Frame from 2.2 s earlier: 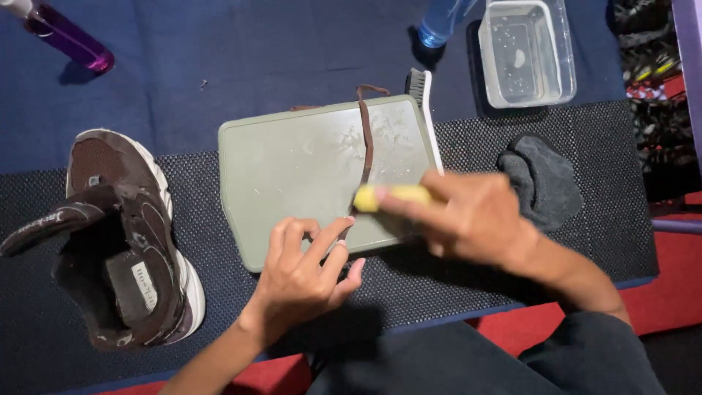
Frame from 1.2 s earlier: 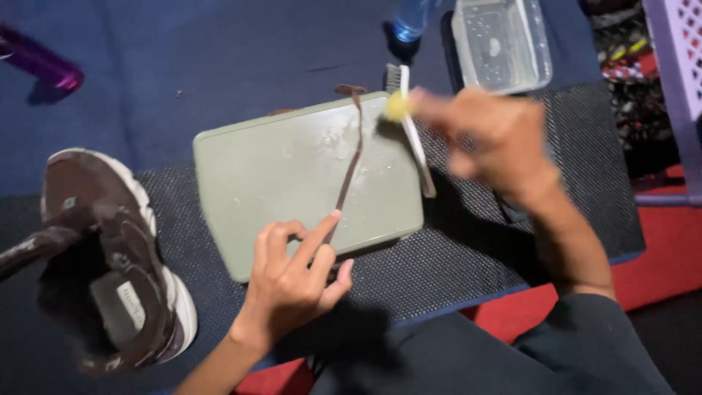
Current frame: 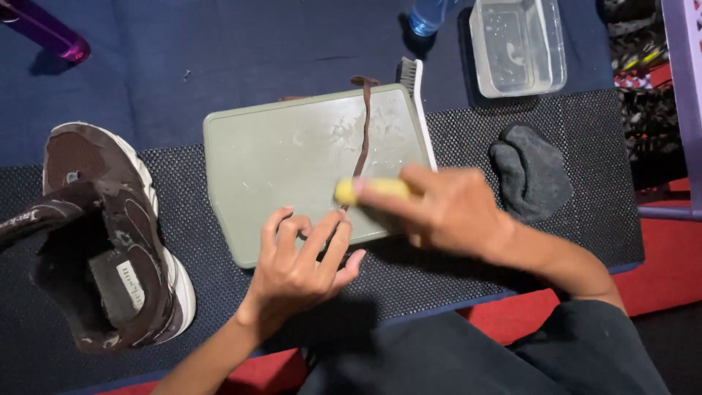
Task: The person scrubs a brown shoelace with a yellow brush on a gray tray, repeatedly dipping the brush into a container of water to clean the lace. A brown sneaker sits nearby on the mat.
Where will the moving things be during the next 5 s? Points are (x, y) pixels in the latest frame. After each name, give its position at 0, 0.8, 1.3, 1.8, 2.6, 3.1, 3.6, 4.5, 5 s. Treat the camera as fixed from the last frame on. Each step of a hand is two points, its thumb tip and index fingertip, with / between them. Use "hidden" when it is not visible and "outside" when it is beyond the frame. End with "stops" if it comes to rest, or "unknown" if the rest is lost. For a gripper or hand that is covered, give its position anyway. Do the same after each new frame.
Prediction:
yellow brush: (381, 190) (385, 203) (394, 181) (403, 152) (405, 154) (416, 140) (399, 162) (397, 169) (410, 144)
left hand: (361, 246)/(344, 223) (357, 241)/(343, 211) stops
right hand: (396, 212)/(359, 189) (413, 210)/(361, 200) (408, 199)/(372, 178) (413, 160)/(381, 146) (415, 168)/(378, 153) (415, 152)/(383, 136) (408, 188)/(371, 165) (406, 198)/(371, 174) (421, 153)/(387, 136)

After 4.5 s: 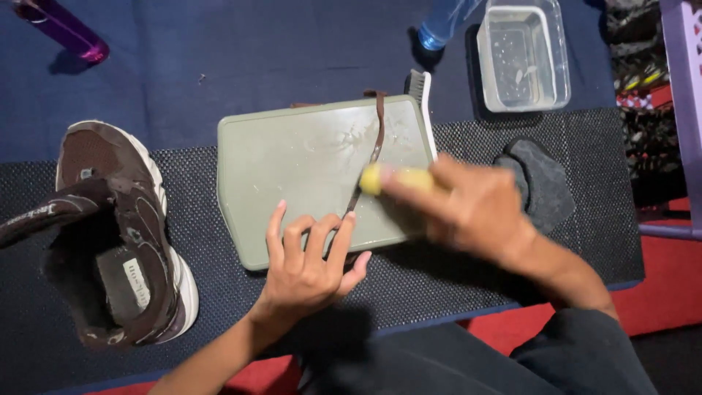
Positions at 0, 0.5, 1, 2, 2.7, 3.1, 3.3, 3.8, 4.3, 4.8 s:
yellow brush: (407, 179) (420, 155) (422, 144) (411, 148) (408, 200) (423, 178) (425, 171) (423, 163) stops
brown shoelace: (375, 154) (373, 166) (374, 161) (376, 176) (391, 158) (394, 154) (393, 152) (380, 168) stops
left hand: (367, 251)/(349, 217) (370, 248)/(351, 218) (371, 247)/(350, 219) (346, 215)/(351, 208) (378, 246)/(364, 216) (372, 251)/(362, 231) (378, 251)/(364, 228) (380, 254)/(357, 210) (377, 249)/(349, 237) (381, 258)/(342, 255)
right hand: (414, 208)/(381, 183) (429, 164)/(398, 147) (428, 154)/(402, 135) (416, 140)/(402, 134) (430, 224)/(386, 197) (416, 196)/(397, 171) (428, 186)/(405, 159) (430, 178)/(404, 153) (427, 174)/(404, 153) (430, 172)/(403, 154)

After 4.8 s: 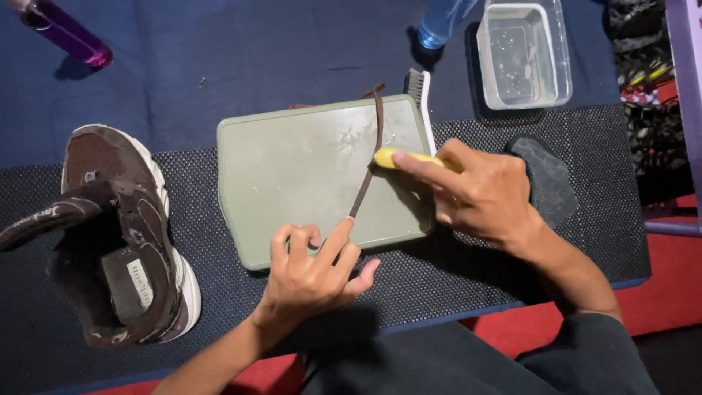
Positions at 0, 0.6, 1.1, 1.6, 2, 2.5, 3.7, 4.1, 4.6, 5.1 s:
yellow brush: (419, 161) (407, 186) (556, 96) (564, 85) (399, 211) (394, 213) (425, 156) (401, 206) (408, 183) (420, 163)
brown shoelace: (372, 168) (381, 156) (384, 160) (382, 162) (380, 162) (377, 162) (377, 164) (380, 157) (382, 157) (374, 172)
right hand: (427, 171)/(399, 153) (411, 208)/(386, 190) (553, 110)/(552, 79) (559, 98)/(565, 65) (430, 225)/(380, 207) (422, 225)/(374, 212) (431, 165)/(406, 149) (424, 212)/(379, 203) (417, 196)/(388, 183) (400, 183)/(397, 158)

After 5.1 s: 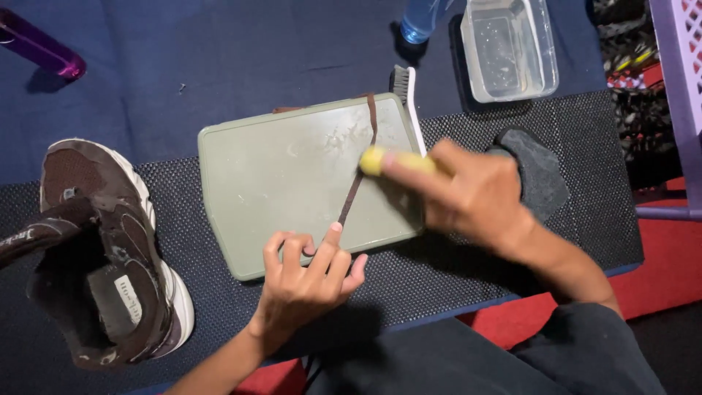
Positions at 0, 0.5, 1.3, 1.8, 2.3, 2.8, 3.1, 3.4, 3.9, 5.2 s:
yellow brush: (406, 162) (415, 148) (381, 138) (378, 142) (382, 150) (404, 164) (406, 164) (393, 199) (391, 188) (389, 203)
brown shoelace: (360, 173) (365, 163) (360, 170) (352, 178) (354, 184) (357, 176) (358, 177) (359, 157) (360, 157) (358, 163)
left hand: (363, 254)/(329, 263) (362, 254)/(329, 263) (338, 225)/(334, 197) (338, 223)/(341, 211) (335, 226)/(340, 224) (358, 250)/(342, 225) (360, 251)/(340, 229) (367, 264)/(340, 256) (363, 245)/(345, 243) (362, 250)/(340, 234)
right hand: (387, 184)/(382, 159) (438, 156)/(395, 140) (392, 134)/(375, 134) (390, 130)/(373, 137) (392, 134)/(380, 138) (413, 176)/(381, 157) (418, 186)/(379, 170) (423, 221)/(371, 200) (412, 201)/(367, 186) (412, 220)/(367, 202)

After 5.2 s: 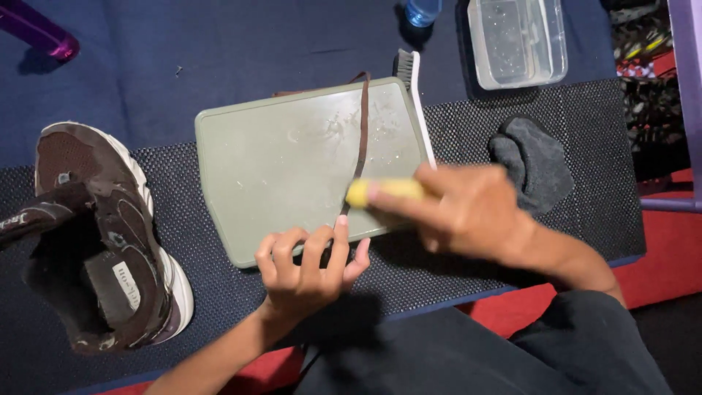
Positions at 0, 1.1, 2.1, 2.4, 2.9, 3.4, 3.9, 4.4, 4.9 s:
yellow brush: (393, 191) (391, 195) (474, 117) (409, 143) (394, 175) (384, 190) (384, 204) (389, 201) (395, 190)
left hand: (365, 239)/(343, 223) (369, 238)/(343, 235) (366, 235)/(340, 240) (365, 238)/(335, 253) (365, 243)/(332, 253) (365, 246)/(335, 246) (366, 247)/(334, 251) (364, 249)/(332, 258) (380, 256)/(341, 227)
right hand: (415, 209)/(370, 190) (407, 212)/(369, 192) (493, 130)/(466, 102) (425, 153)/(389, 136) (405, 192)/(373, 175) (402, 210)/(361, 197) (402, 217)/(361, 211) (407, 213)/(364, 206) (415, 197)/(372, 190)

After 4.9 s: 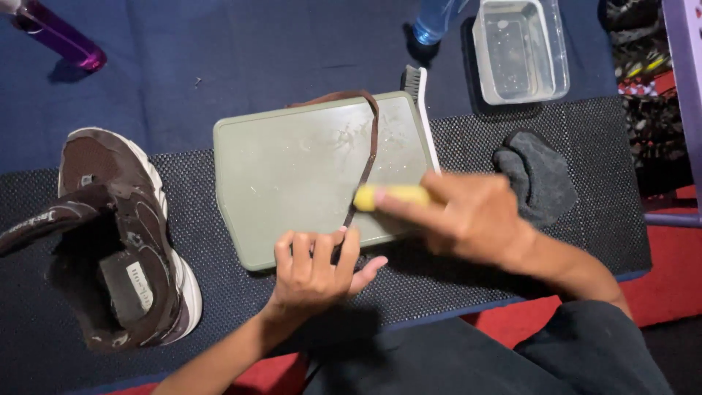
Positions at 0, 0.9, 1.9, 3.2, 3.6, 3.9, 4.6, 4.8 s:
yellow brush: (400, 196) (403, 178) (403, 196) (390, 134) (392, 124) (413, 132) (400, 168) (386, 156)
brown shoelace: (371, 160) (371, 154) (374, 154) (373, 165) (384, 167) (381, 180) (362, 204) (362, 192)
left hand: (385, 260)/(348, 231) (376, 245)/(348, 218) (377, 249)/(348, 221) (336, 249)/(343, 228) (323, 242)/(341, 227) (312, 239)/(336, 223) (318, 229)/(326, 227) (319, 229)/(327, 223)
right hand: (420, 204)/(379, 196) (427, 196)/(382, 177) (429, 203)/(382, 195) (413, 136)/(388, 124) (420, 132)/(406, 128) (408, 148)/(403, 143) (436, 169)/(406, 162) (421, 156)/(394, 150)

